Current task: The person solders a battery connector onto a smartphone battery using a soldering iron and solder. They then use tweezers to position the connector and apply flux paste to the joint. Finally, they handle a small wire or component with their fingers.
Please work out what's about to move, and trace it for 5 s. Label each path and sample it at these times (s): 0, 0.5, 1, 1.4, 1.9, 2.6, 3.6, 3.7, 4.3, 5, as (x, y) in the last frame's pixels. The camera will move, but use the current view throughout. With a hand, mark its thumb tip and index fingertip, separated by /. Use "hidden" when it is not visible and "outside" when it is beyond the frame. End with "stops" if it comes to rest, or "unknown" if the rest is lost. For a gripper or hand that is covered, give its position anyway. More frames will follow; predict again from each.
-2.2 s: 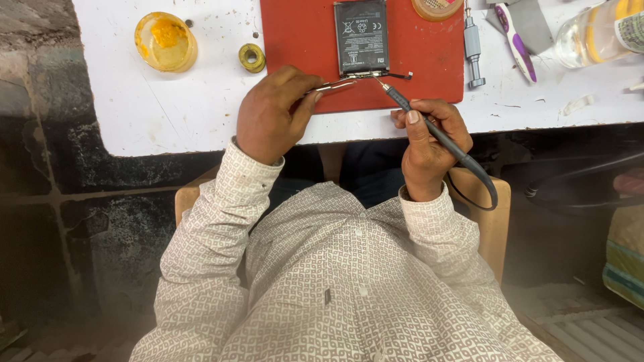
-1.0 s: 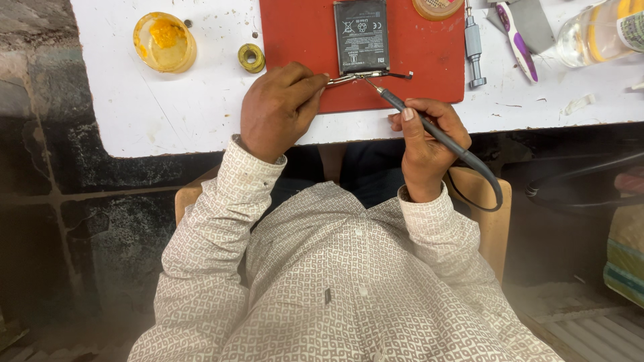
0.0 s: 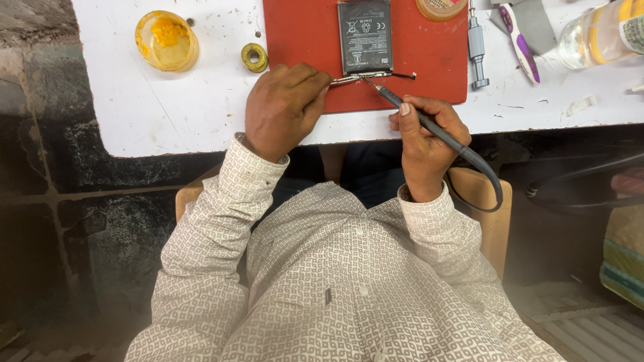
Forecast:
metal tweezers: (334, 81) (333, 82) (333, 82) (333, 82) (332, 83) (332, 82) (332, 84) (332, 84) (328, 84) (297, 54)
left hand: (324, 88)/(329, 78) (325, 86)/(328, 78) (325, 87)/(327, 79) (324, 88)/(328, 79) (323, 87)/(327, 81) (325, 87)/(327, 81) (324, 87)/(327, 81) (324, 87)/(327, 81) (317, 87)/(319, 84) (290, 65)/(289, 50)

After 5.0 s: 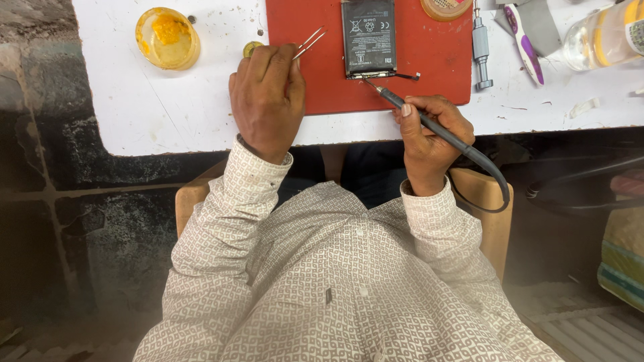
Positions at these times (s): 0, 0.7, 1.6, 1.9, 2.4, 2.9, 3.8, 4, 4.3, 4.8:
metal tweezers: (300, 51) (300, 52) (300, 52) (309, 65) (315, 68) (316, 70) (316, 67) (311, 64) (297, 60) (255, 28)
left hand: (292, 63)/(291, 48) (292, 63)/(291, 47) (293, 64)/(292, 50) (303, 72)/(303, 62) (307, 74)/(308, 65) (307, 76)/(309, 69) (307, 73)/(310, 66) (299, 73)/(303, 64) (291, 70)/(290, 61) (251, 35)/(248, 23)
right hand: (406, 102)/(411, 99) (412, 101)/(414, 100) (408, 102)/(412, 100) (419, 100)/(420, 100) stops

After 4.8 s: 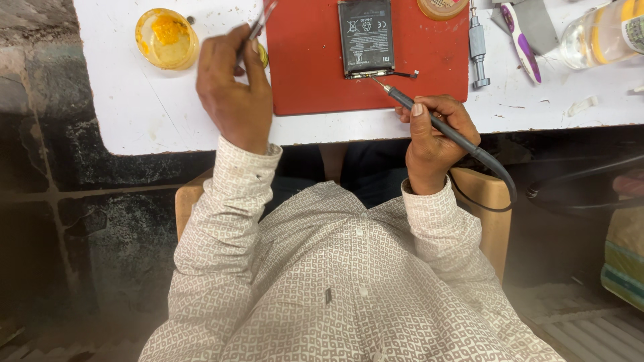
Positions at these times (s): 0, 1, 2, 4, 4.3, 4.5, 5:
black soldering iron: (434, 121) (429, 117) (428, 117) (487, 30) (560, 29) (539, 33) (454, 27)
metal tweezers: (255, 30) (256, 14) (256, 10) (250, 39) stops
round flux tin with red label: (442, 5) (442, 5) (442, 5) (442, 5) (442, 5) outside (135, 8)
left hand: (251, 38)/(247, 25) (244, 35)/(247, 15) (243, 41)/(250, 16) (332, 54)/(321, 34) (452, 33)/outside (453, 4)/outside (163, 26)/outside
right hand: (418, 102)/(420, 102) (412, 96)/(414, 100) (409, 97)/(412, 99) (511, 52)/(493, 42) (580, 73)/(565, 63) (568, 75)/(551, 62) (493, 44)/(462, 33)

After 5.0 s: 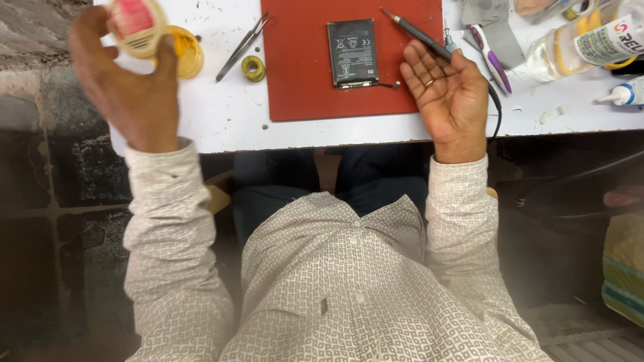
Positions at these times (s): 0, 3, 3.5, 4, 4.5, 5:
black soldering iron: (426, 40) (445, 45) stops
round flux tin with red label: (136, 22) (143, 84) stops
left hand: (161, 39)/(104, 5) (174, 96)/(158, 82) (353, 134)/(356, 117) (351, 140)/(347, 134) (349, 163)/(342, 158) (348, 164)/(342, 159)
right hand: (460, 53)/(433, 44) outside (351, 134)/(357, 134) (374, 138)/(372, 129) (385, 154)/(384, 147) (372, 171)/(375, 145)

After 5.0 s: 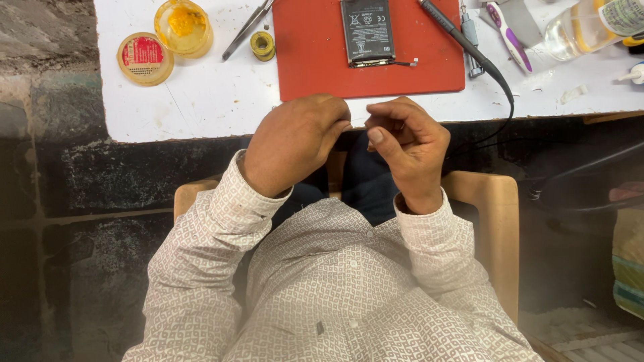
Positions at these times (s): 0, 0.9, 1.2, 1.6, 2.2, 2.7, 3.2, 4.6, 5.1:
left hand: (346, 125)/(340, 122) (332, 104)/(326, 104) (332, 103)/(327, 103) (331, 90)/(327, 91) (332, 90)/(333, 75) (322, 87)/(318, 87) (342, 90)/(333, 62) (332, 90)/(330, 87) (335, 91)/(332, 88)
right hand: (372, 129)/(373, 105) (372, 63)/(376, 50) (367, 51)/(370, 43) (354, 94)/(358, 70) (358, 98)/(342, 87) (356, 87)/(359, 81) (360, 85)/(363, 81) unknown

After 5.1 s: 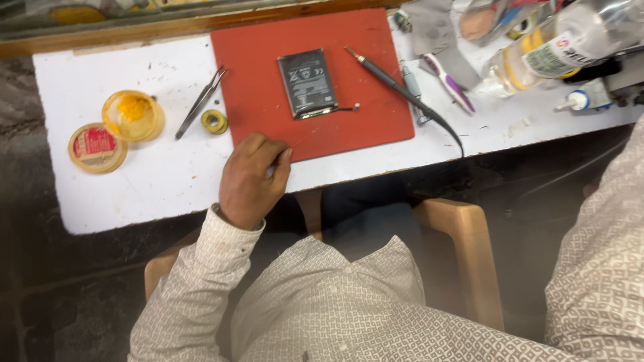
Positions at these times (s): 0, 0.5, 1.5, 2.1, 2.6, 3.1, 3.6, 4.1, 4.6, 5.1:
small thin wire piece: hidden hidden (329, 146) (315, 148) (309, 148) stops
left hand: (288, 152)/(284, 149) (287, 158)/(283, 157) (291, 163)/(286, 168) stops

